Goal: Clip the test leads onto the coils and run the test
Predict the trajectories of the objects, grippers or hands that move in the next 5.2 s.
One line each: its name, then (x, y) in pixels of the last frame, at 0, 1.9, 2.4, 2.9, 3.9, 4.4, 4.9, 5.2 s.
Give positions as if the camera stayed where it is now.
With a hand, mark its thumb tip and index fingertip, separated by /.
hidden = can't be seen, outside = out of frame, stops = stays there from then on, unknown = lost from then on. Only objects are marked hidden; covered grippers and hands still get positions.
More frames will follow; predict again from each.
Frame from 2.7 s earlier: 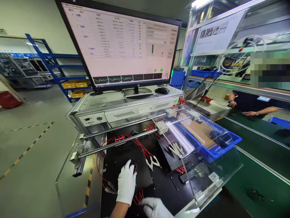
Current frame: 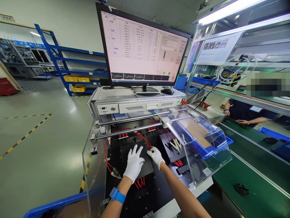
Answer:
white test clip with red leads: (150, 150) (141, 152) (142, 152) (142, 152) (142, 152) (142, 158) stops
white test clip with red leads: (153, 152) (151, 143) (153, 144) (149, 149) (149, 151) (149, 153) (148, 155) (147, 156)
white test clip with red leads: (116, 174) (116, 174) (116, 174) (116, 174) (116, 174) (116, 174) (122, 169) (125, 165)
left hand: (140, 162)/(145, 162) (138, 161)/(139, 159) unknown
right hand: (148, 151)/(149, 152) (150, 144)/(151, 138) (151, 139)/(151, 140) (148, 141)/(148, 145) unknown

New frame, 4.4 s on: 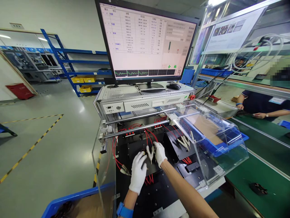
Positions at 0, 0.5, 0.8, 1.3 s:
white test clip with red leads: (125, 170) (130, 166) (133, 163) (134, 163)
right hand: (155, 142)/(154, 144) (155, 147)/(157, 138) (159, 152)/(161, 143) (160, 153)/(161, 144)

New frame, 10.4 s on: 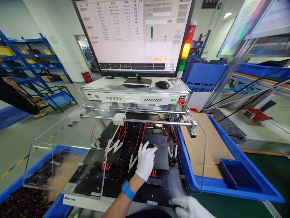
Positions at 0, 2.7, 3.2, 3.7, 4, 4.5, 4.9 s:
white test clip with red leads: (170, 152) hidden (171, 143) (168, 146) (165, 149) (164, 150) (165, 154)
white test clip with red leads: (175, 151) hidden (174, 139) (170, 141) (168, 145) (168, 147) (168, 151)
left hand: (152, 156)/(157, 151) (149, 156)/(148, 156) (156, 153)/(157, 157) (151, 155)/(153, 158) (155, 159)/(161, 153) (153, 155)/(158, 155) (154, 154)/(159, 152)

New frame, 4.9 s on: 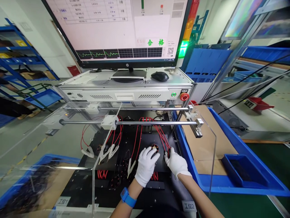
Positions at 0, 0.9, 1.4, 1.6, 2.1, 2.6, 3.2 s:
white test clip with red leads: (130, 167) (130, 167) (130, 167) (130, 167) (130, 167) (130, 167) (136, 162)
white test clip with red leads: (167, 155) (163, 149) (163, 149) (162, 146) (161, 146) (161, 146) (160, 153)
white test clip with red leads: (170, 153) (167, 156) (166, 156) (167, 155) (168, 150) (169, 150) (165, 148)
left hand: (155, 158)/(160, 155) (159, 159)/(161, 157) (160, 159)/(161, 157) (159, 158)/(160, 157) (158, 158)/(160, 156) (159, 158)/(160, 156) (139, 163)/(140, 161)
right hand: (166, 154)/(171, 149) (160, 142)/(162, 144) (160, 142)/(162, 144) (163, 143)/(163, 143) (167, 140)/(169, 142) (168, 140)/(170, 142) (166, 144)/(167, 134)

